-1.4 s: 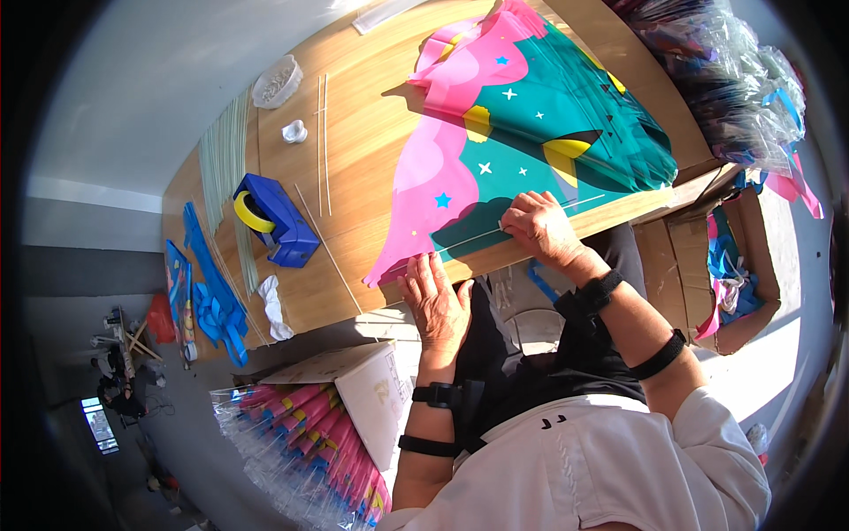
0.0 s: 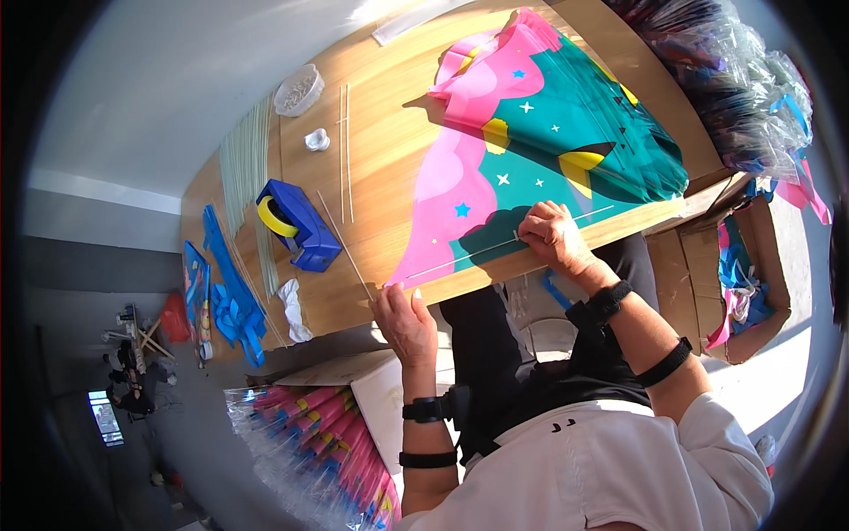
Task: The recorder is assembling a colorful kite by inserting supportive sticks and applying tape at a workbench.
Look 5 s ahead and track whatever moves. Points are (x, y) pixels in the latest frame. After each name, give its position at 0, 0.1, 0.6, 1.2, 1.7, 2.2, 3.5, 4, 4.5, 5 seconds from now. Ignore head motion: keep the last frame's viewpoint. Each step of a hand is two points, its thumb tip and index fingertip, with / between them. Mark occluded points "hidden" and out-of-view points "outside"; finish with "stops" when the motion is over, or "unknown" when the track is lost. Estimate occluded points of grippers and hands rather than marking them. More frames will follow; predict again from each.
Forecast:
long thin plain stick: (354, 265) (353, 271) (360, 286) (382, 336) (376, 334) (381, 339) (356, 283) stops
long strip of clear tape: hidden hidden hidden hidden (303, 245) (328, 310) (362, 341) (369, 338) (368, 334) (387, 335)
left hand: (418, 296)/(399, 282) (389, 306)/(379, 306) (385, 314)/(381, 320) (359, 348)/(353, 340) (301, 246)/(301, 247) (348, 338)/(351, 347) (448, 427)/(446, 426) (454, 424)/(454, 425) (455, 423)/(454, 421) (430, 435)/(430, 432)
right hand: (528, 238)/(528, 237) (526, 238)/(526, 236) (455, 280)/(458, 275) (402, 348)/(407, 353) (396, 347)/(401, 352) (393, 342)/(397, 348) (315, 254)/(321, 257) (321, 258)/(328, 265) (318, 253)/(323, 255) (358, 235)/(366, 233)

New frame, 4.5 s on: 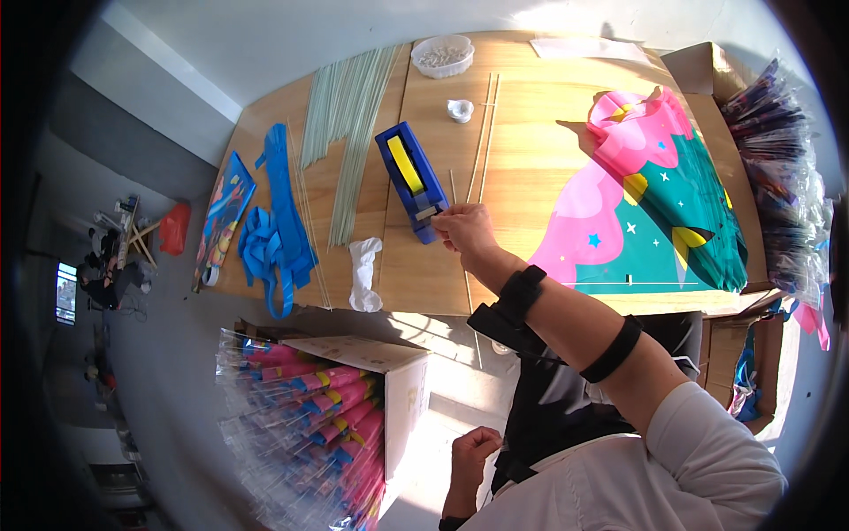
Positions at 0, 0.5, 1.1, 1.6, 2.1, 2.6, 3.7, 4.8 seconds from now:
long strip of clear tape: (455, 325) (480, 333) (615, 342) (627, 294) (618, 286) stops
left hand: (501, 441)/(500, 439) (466, 448)/(466, 446) (494, 382)/(494, 379) (499, 303)/(499, 302) (494, 279)/(492, 283) (494, 281)/(494, 278) stops
right hand: (433, 219)/(438, 225) (502, 221)/(511, 222) (703, 305)/(705, 307) (697, 289)/(697, 290) (695, 288)/(696, 290) stops

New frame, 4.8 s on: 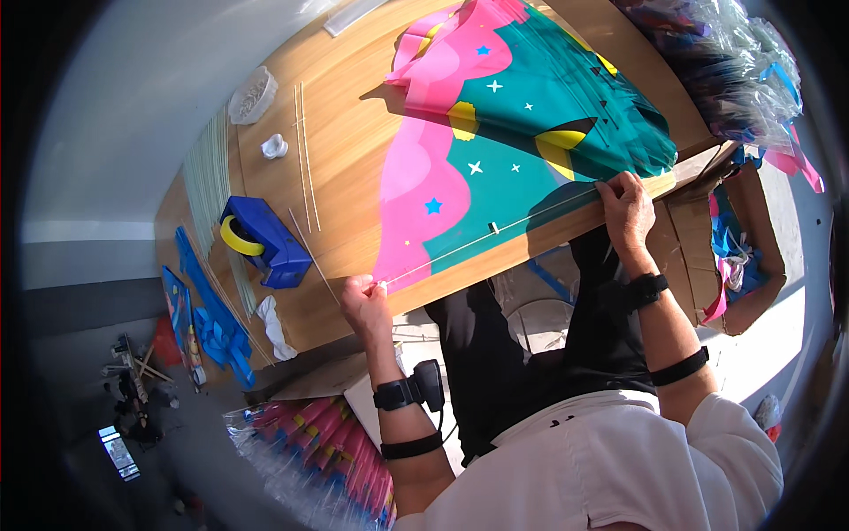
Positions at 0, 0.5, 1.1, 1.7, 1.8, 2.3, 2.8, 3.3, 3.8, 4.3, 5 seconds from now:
left hand: (379, 283)/(369, 278) (380, 285)/(370, 279) (380, 283)/(362, 280) (374, 287)/(358, 288) (371, 290)/(356, 288) (470, 291)/(441, 253) (375, 315)/(344, 299) (264, 271)/(267, 272) (264, 274)/(262, 276) (282, 280)/(282, 281) (266, 271)/(252, 272)
right hand: (599, 185)/(611, 192) (600, 183)/(612, 191) (599, 183)/(614, 189) (610, 181)/(623, 184) (611, 185)/(623, 187) (545, 260)/(543, 200) (611, 226)/(593, 177) (508, 219)/(508, 204) stops

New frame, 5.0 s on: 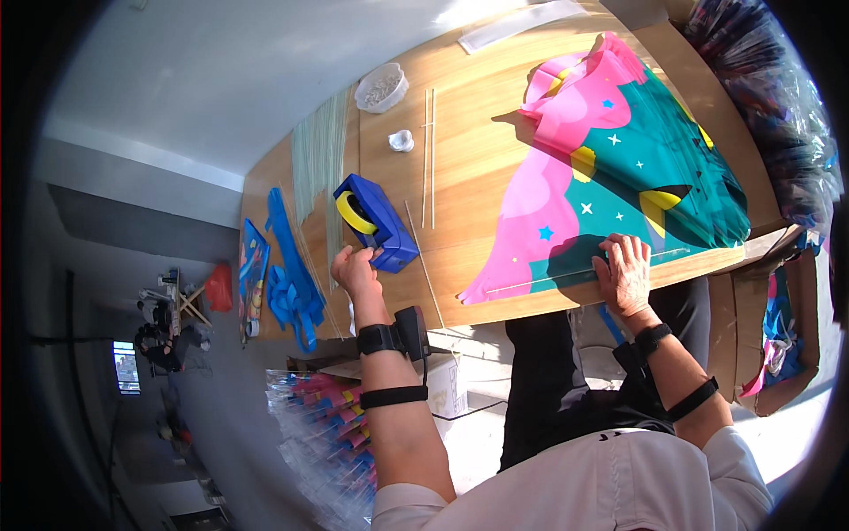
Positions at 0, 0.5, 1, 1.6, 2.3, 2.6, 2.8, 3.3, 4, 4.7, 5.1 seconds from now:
short piece of clear tape: hidden (372, 259) (413, 293) (554, 260) (582, 260) (583, 259) (584, 259) (579, 262) (576, 268) stops
left hand: (368, 250)/(352, 246) (373, 264)/(350, 264) (409, 284)/(402, 289) (556, 263)/(540, 249) (579, 263)/(568, 253) (581, 262)/(571, 254) (583, 261)/(573, 255) (578, 258)/(565, 243) (561, 260)/(569, 272) stops
right hand: (601, 261)/(607, 245) (600, 261)/(606, 245) (597, 264)/(603, 247) (619, 303)/(622, 267) (614, 310)/(621, 272) (609, 311)/(613, 275) (607, 313)/(610, 275) (606, 312)/(608, 275) (605, 314)/(605, 263) (609, 298)/(593, 264) (606, 298)/(590, 265)

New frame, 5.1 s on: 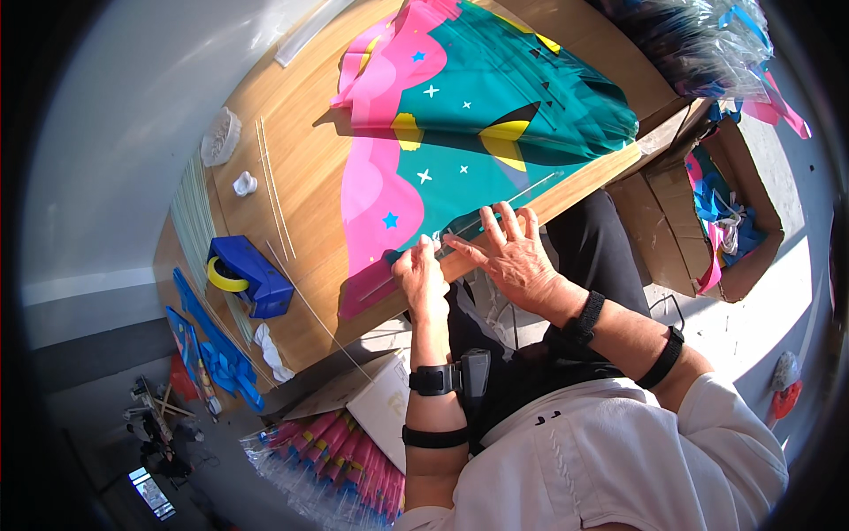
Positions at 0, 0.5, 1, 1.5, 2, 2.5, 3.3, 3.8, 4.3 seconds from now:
pink and teal kite sheet: (430, 186) (430, 186) (430, 186) (430, 186) (432, 183) (433, 181) (438, 157) (430, 108) (452, 88)
thin kite stick with connector: (458, 232) (458, 232) (458, 232) (458, 232) (458, 232) (458, 232) (439, 189) hidden hidden
left hand: (422, 233)/(434, 247) (422, 236)/(436, 247) (468, 262)/(436, 233) (437, 293)/(390, 270) (352, 302)/(347, 297) (357, 291)/(351, 298) (306, 291)/(311, 295) (361, 284)/(361, 286) (316, 256)/(312, 259)
right hand: (486, 259)/(450, 234) (485, 257)/(450, 236) (482, 257)/(456, 225) (523, 238)/(505, 198) (546, 232)/(520, 185) (549, 233)/(522, 187) (522, 180)/(526, 176) (520, 129)/(531, 129) (543, 92)/(555, 85)

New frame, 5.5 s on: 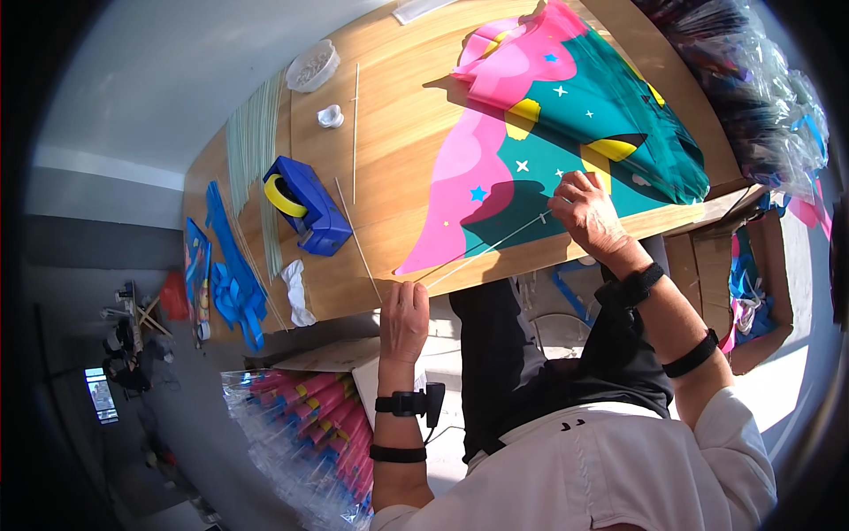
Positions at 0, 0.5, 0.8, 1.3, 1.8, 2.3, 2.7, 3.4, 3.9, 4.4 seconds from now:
thin kite stick with connector: (494, 247) (514, 227) (509, 229) (511, 233) (512, 233) (523, 232) (522, 234) (514, 237) (506, 236) (518, 230)
left hand: (419, 299)/(420, 290) (437, 275)/(429, 255) (477, 293)/(450, 260) (484, 286)/(452, 251) (486, 285)/(454, 251) (479, 282)/(449, 250) (482, 282)/(448, 250) (480, 283)/(448, 250) (476, 284)/(448, 251) (395, 313)/(379, 311)
right hand: (559, 212)/(557, 205) (582, 213)/(581, 207) (585, 217)/(583, 210) (588, 219)/(586, 212) (589, 216)/(588, 210) (577, 222)/(578, 219) (544, 231)/(542, 228) (538, 230)/(540, 230) stops

